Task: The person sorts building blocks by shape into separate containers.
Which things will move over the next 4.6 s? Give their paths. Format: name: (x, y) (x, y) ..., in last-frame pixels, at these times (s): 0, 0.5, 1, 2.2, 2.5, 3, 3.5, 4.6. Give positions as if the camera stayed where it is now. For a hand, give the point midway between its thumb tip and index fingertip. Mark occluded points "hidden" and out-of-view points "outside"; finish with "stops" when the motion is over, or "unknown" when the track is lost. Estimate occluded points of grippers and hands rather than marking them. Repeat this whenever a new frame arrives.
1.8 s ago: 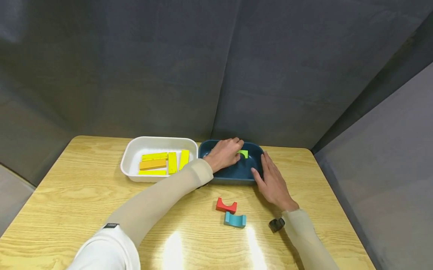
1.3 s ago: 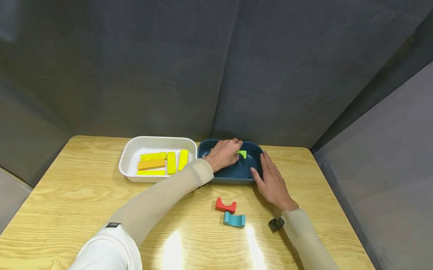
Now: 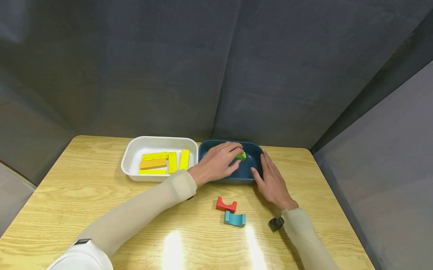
red arch block: (227, 205) (227, 205) (227, 205) (225, 205) (225, 203) (225, 198) (230, 188) (234, 170)
left hand: (247, 157) (240, 176) (231, 194) (228, 202) (227, 200) (228, 196) (231, 188) (235, 170)

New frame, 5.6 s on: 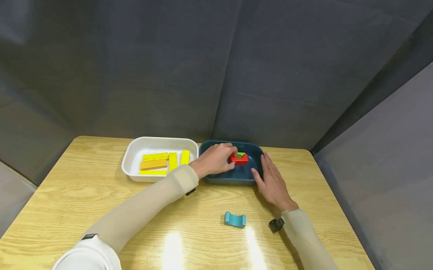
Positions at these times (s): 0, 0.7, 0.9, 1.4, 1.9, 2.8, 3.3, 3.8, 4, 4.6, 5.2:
red arch block: (239, 160) (240, 160) (240, 160) (235, 171) stops
left hand: (241, 159) (244, 159) (243, 159) (244, 159) (244, 159) (241, 177) (246, 201) (242, 216) (240, 217) stops

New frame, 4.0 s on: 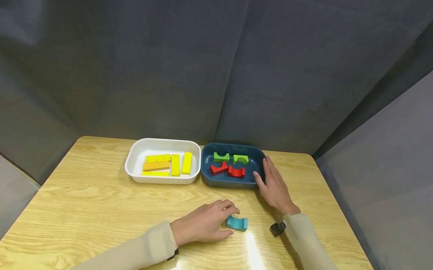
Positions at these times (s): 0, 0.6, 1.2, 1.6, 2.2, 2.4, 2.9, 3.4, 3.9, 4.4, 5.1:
light blue arch block: (237, 224) (237, 224) (237, 224) (237, 224) (238, 222) (241, 220) (240, 214) (240, 193) (237, 177) (234, 170) (230, 170)
left hand: (242, 220) (240, 219) (239, 220) (237, 221) (240, 220) (242, 218) (242, 213) (241, 194) (238, 178) (236, 172) (233, 171)

